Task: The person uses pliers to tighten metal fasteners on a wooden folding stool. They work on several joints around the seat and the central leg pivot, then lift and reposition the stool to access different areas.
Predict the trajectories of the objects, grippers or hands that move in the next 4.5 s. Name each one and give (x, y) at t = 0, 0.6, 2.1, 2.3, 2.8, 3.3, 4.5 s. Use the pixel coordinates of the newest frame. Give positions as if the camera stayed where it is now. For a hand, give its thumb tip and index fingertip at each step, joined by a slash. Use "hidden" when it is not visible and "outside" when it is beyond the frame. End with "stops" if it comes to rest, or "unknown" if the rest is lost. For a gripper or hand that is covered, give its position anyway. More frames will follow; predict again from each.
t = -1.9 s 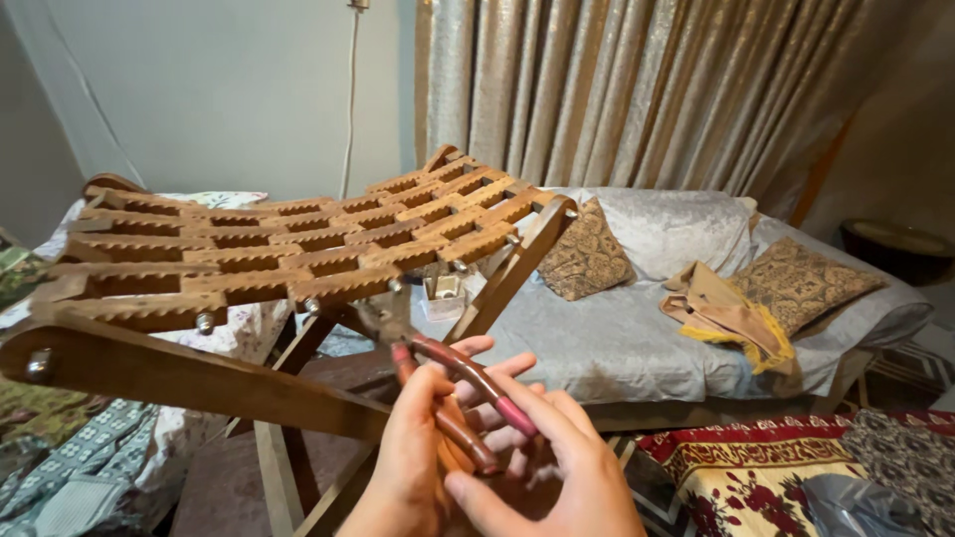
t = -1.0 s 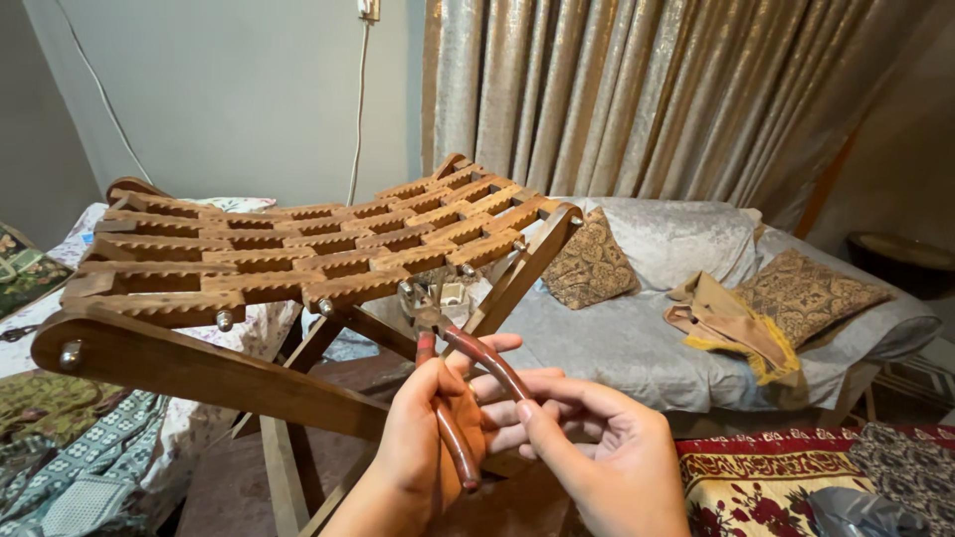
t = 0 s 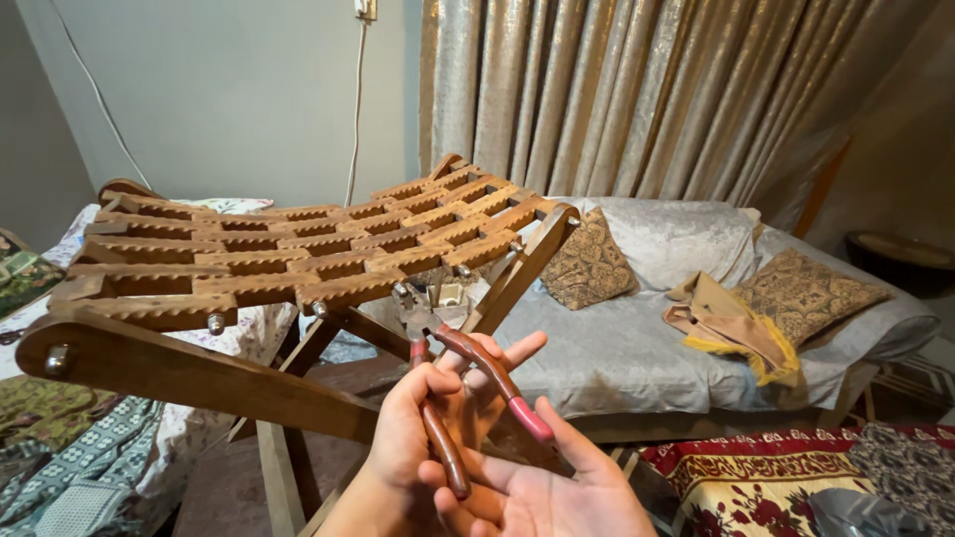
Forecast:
red-handled pliers: (445, 355) (445, 360) (442, 362) (445, 360) (445, 361) (447, 381) (452, 369)
left hand: (449, 377)/(486, 348) (435, 350)/(497, 387) (444, 366)/(480, 359) (443, 368)/(482, 367) (495, 367)/(481, 359) (457, 363)/(474, 374) (448, 385)/(491, 370)
right hand: (549, 403)/(441, 453) (529, 397)/(470, 442) (454, 486)/(475, 407) (460, 492)/(495, 382) (487, 500)/(519, 369) (508, 488)/(475, 405) (462, 510)/(494, 389)

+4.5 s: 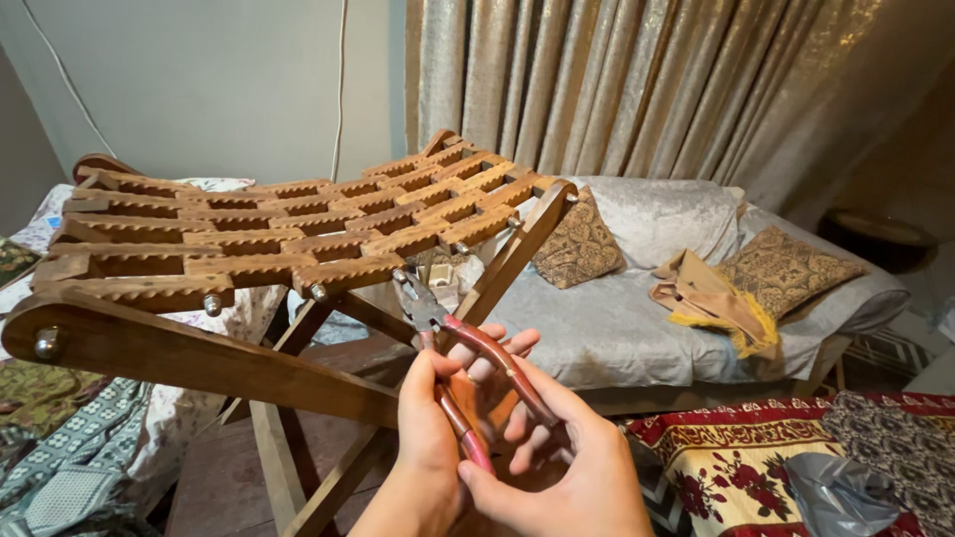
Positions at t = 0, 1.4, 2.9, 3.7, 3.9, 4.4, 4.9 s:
red-handled pliers: (454, 340) (451, 340) (449, 335) (455, 366) (479, 365) (501, 321) (490, 309)
left hand: (450, 356)/(492, 341) (478, 326)/(491, 333) (516, 335)/(488, 353) (479, 411)/(495, 350) (511, 420)/(529, 377) (509, 369)/(521, 340) (496, 363)/(502, 320)
right hand: (468, 474)/(496, 359) (511, 434)/(494, 396) (502, 466)/(518, 365) (495, 433)/(481, 396) (533, 409)/(516, 390) (571, 354)/(544, 348) (558, 336)/(535, 334)

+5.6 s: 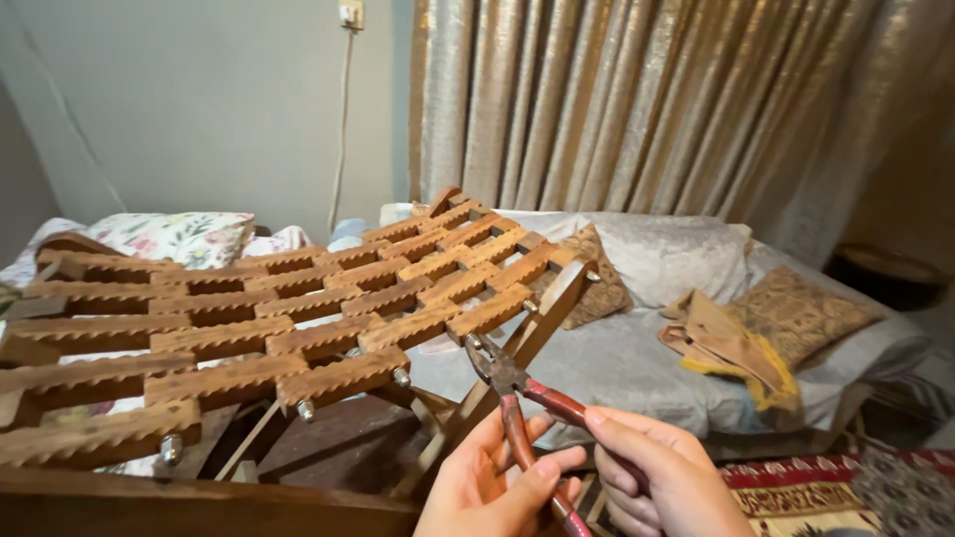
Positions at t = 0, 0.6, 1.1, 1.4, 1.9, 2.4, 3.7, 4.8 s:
red-handled pliers: (521, 395) (545, 394) (569, 405) (576, 407) (576, 406) (565, 409) (552, 408) (548, 400)
left hand: (548, 465)/(534, 395) (565, 457)/(556, 397) (581, 459)/(575, 417) (594, 456)/(591, 423) (591, 452)/(587, 421) (640, 419)/(624, 447) (543, 422)/(564, 436) (528, 397)/(557, 410)
right hand: (603, 415)/(572, 422) (617, 404)/(554, 450) (633, 398)/(592, 475) (637, 404)/(598, 472) (636, 414)/(588, 461) (599, 423)/(552, 426) (613, 442)/(581, 426) (617, 421)/(573, 399)

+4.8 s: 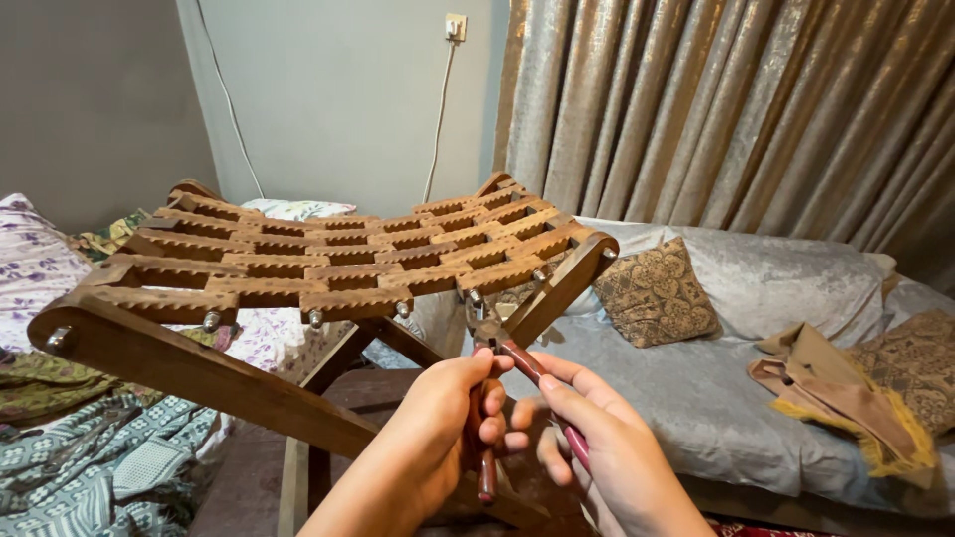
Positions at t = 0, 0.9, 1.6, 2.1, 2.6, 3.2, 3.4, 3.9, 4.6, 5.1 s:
red-handled pliers: (498, 355) (498, 351) (508, 352) (517, 360) (519, 361) (518, 366) (513, 362) (511, 356) (512, 361) (502, 358)
left hand: (481, 350)/(511, 369) (516, 342)/(531, 377) (562, 356)/(554, 358) (554, 346)/(562, 364) (532, 340)/(545, 353) (530, 338)/(560, 355) (549, 351)/(565, 374) (560, 376)/(551, 385) (575, 369)/(538, 388) (553, 375)/(539, 392)
right hand: (552, 380)/(527, 362) (553, 373)/(524, 360) (589, 363)/(539, 350) (579, 375)/(525, 389) (555, 403)/(503, 451) (544, 424)/(568, 471) (522, 448)/(521, 446) (520, 469)/(554, 406) (537, 451)/(548, 410) (559, 408)/(533, 384)

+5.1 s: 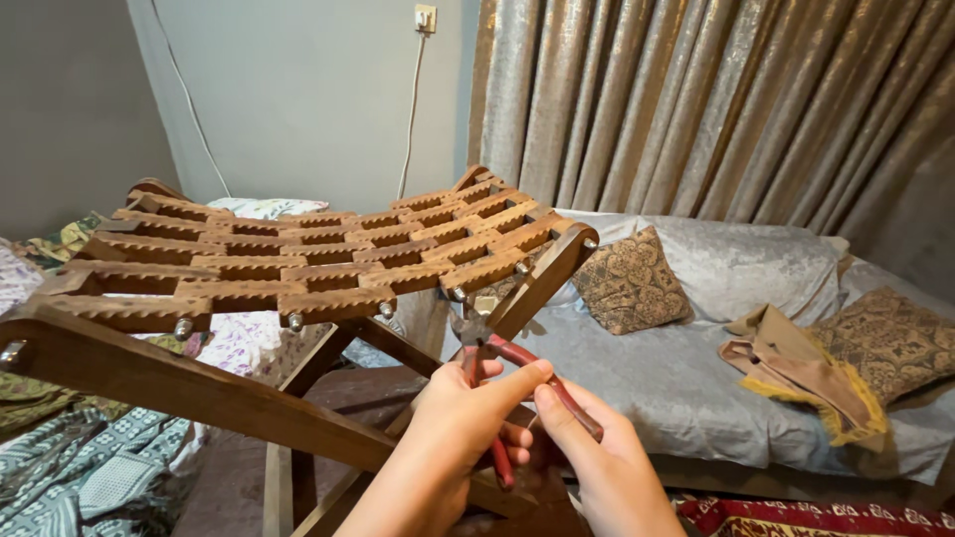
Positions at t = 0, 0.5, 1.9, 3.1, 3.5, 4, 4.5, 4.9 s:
red-handled pliers: (486, 352) (487, 345) (490, 343) (503, 360) (496, 356) (502, 360) (514, 355) (515, 358)
left hand: (539, 367)/(525, 384) (539, 364)/(520, 372) (558, 353)/(511, 354) (519, 343)/(544, 356) (540, 355)/(532, 360) (558, 348)/(541, 365) (560, 339)/(553, 359) (552, 332)/(556, 360)
right hand: (546, 399)/(519, 376) (552, 398)/(525, 379) (594, 392)/(533, 426) (545, 437)/(529, 419) (512, 489)/(538, 367) (533, 504)/(540, 358) (589, 498)/(572, 349) (604, 493)/(557, 346)

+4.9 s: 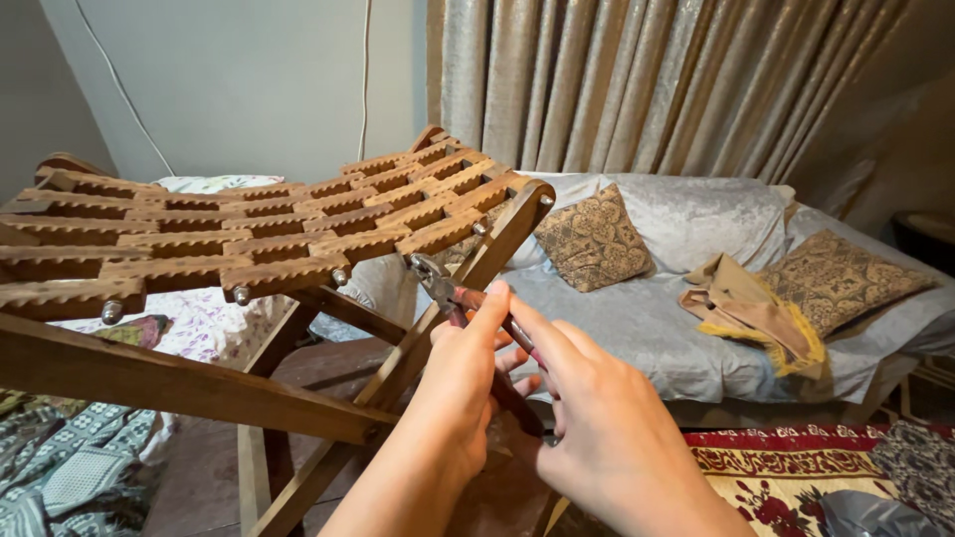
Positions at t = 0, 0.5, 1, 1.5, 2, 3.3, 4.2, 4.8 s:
red-handled pliers: (466, 312) (466, 309) (464, 324) (461, 316) (463, 314) (510, 299) (491, 280) (499, 287)
left hand: (501, 285)/(508, 313) (481, 295)/(499, 319) (452, 299)/(485, 309) (467, 308)/(473, 320) (489, 308)/(506, 335) (512, 318)/(515, 323) (509, 305)/(503, 297) (528, 339)/(509, 300)
right hand: (555, 430)/(505, 296) (504, 435)/(506, 315) (507, 395)/(494, 395) (500, 450)/(512, 341) (543, 433)/(510, 324) (601, 382)/(583, 323) (596, 332)/(567, 318) (612, 338)/(579, 326)

